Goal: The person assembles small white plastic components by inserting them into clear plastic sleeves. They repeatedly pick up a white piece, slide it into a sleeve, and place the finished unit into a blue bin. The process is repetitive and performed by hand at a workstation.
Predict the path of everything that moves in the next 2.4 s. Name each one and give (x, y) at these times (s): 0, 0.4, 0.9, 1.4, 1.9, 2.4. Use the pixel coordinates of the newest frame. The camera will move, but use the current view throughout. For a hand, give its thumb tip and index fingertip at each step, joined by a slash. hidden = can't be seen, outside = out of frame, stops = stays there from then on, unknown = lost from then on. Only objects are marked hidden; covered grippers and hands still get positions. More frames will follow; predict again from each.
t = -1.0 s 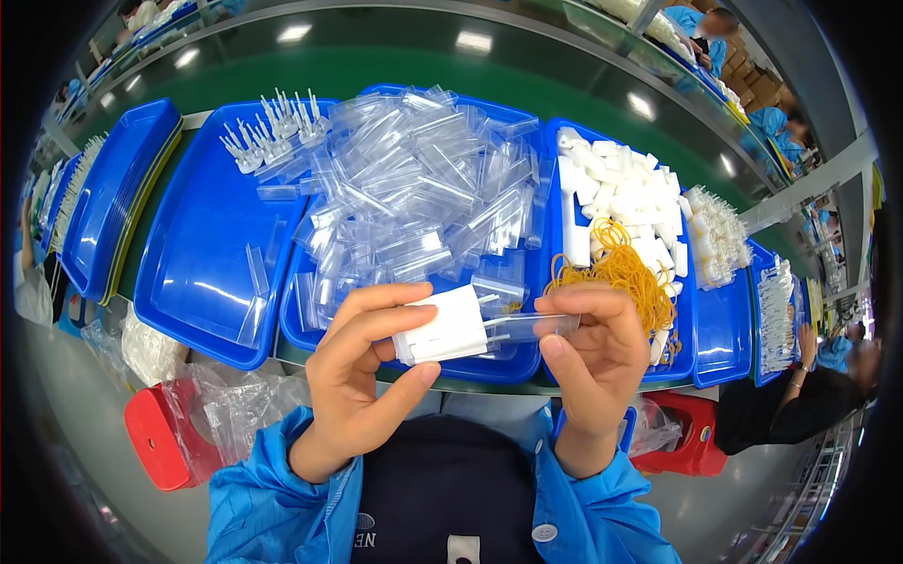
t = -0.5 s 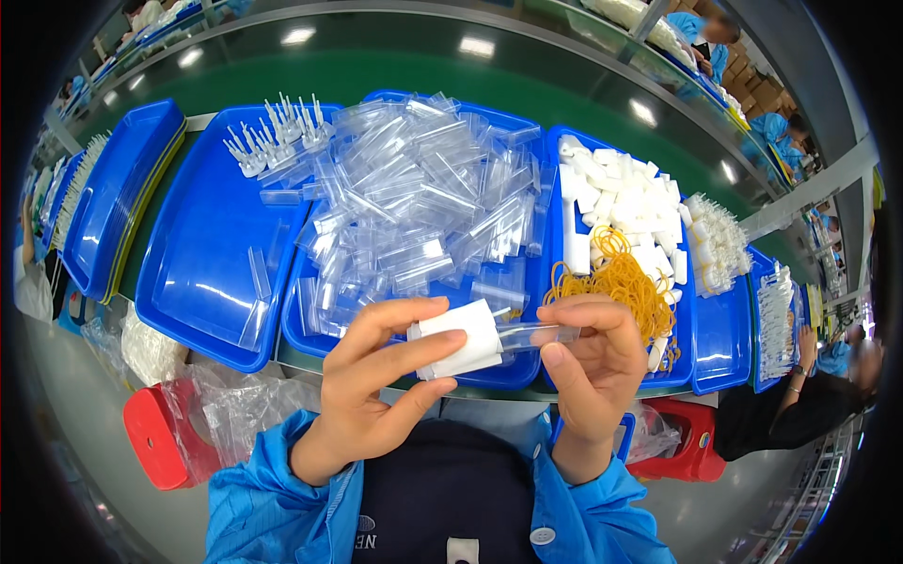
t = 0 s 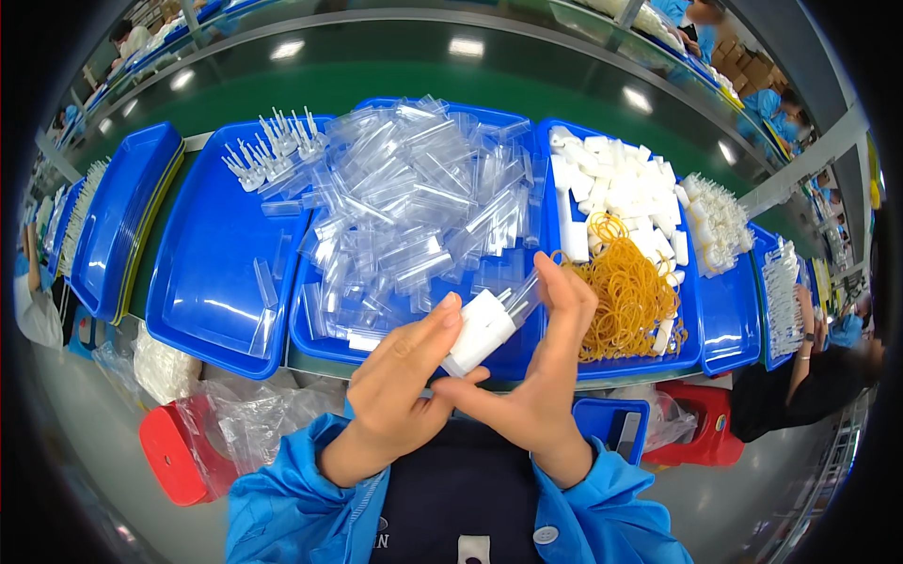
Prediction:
bunch of white plastic components: (477, 331) (479, 331) (418, 303) (435, 327) (451, 337) (452, 338)
clear plastic sleeve: (514, 310) (484, 342) hidden hidden hidden hidden
clear plastic sleeve: hidden hidden (496, 295) (536, 293) (529, 329) (526, 332)
left hand: (477, 368)/(455, 311) (488, 372)/(453, 311) (432, 344)/(390, 283) (428, 361)/(416, 305) (441, 375)/(432, 322) (444, 377)/(445, 333)
right hand: (457, 363)/(542, 261) (450, 364)/(511, 289) (503, 334)/(509, 274) (549, 310)/(546, 278) (548, 326)/(550, 306) (537, 333)/(545, 313)

